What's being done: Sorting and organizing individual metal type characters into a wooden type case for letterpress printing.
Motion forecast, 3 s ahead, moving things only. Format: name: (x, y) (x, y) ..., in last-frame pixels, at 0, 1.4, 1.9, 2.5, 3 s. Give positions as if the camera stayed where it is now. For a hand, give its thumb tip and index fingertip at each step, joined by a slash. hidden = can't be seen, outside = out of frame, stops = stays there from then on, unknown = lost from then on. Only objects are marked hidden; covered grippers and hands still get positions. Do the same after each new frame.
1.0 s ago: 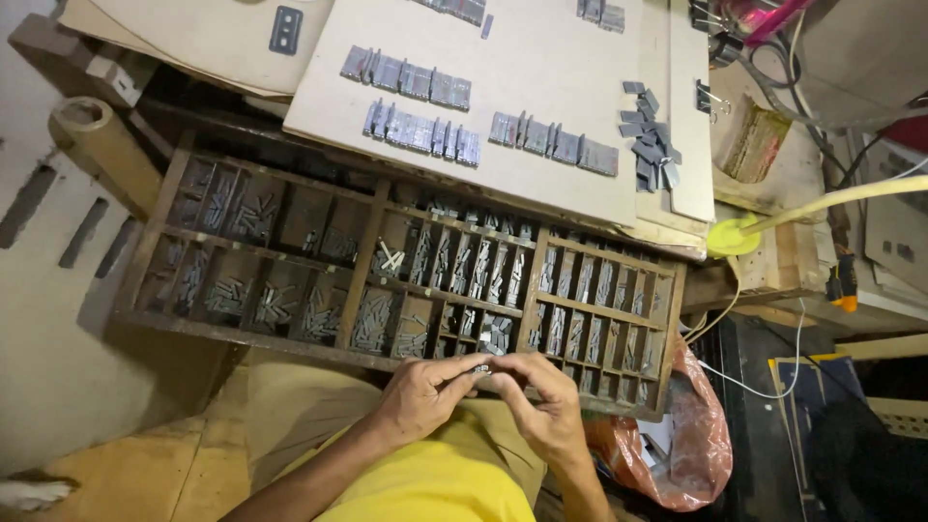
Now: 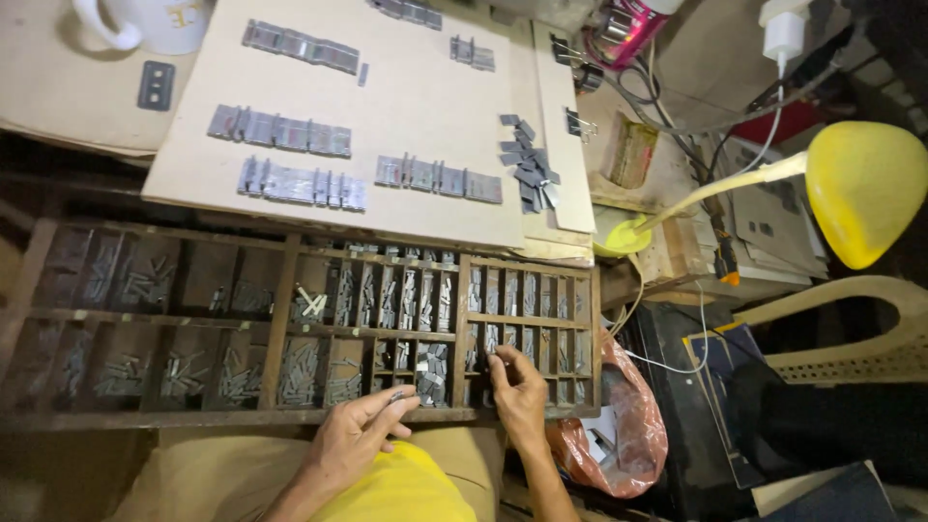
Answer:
small bunch of metal type pieces: (396, 397) (410, 400) (419, 412) (405, 400) (400, 398)
left hand: (405, 405)/(416, 388) (410, 412)/(422, 390) (417, 423)/(426, 390) (404, 413)/(416, 386) (403, 410)/(414, 384)
right hand: (495, 363)/(492, 351) (515, 372)/(513, 362) (436, 420)/(428, 402) (490, 344)/(486, 344) (586, 309)/(583, 306)

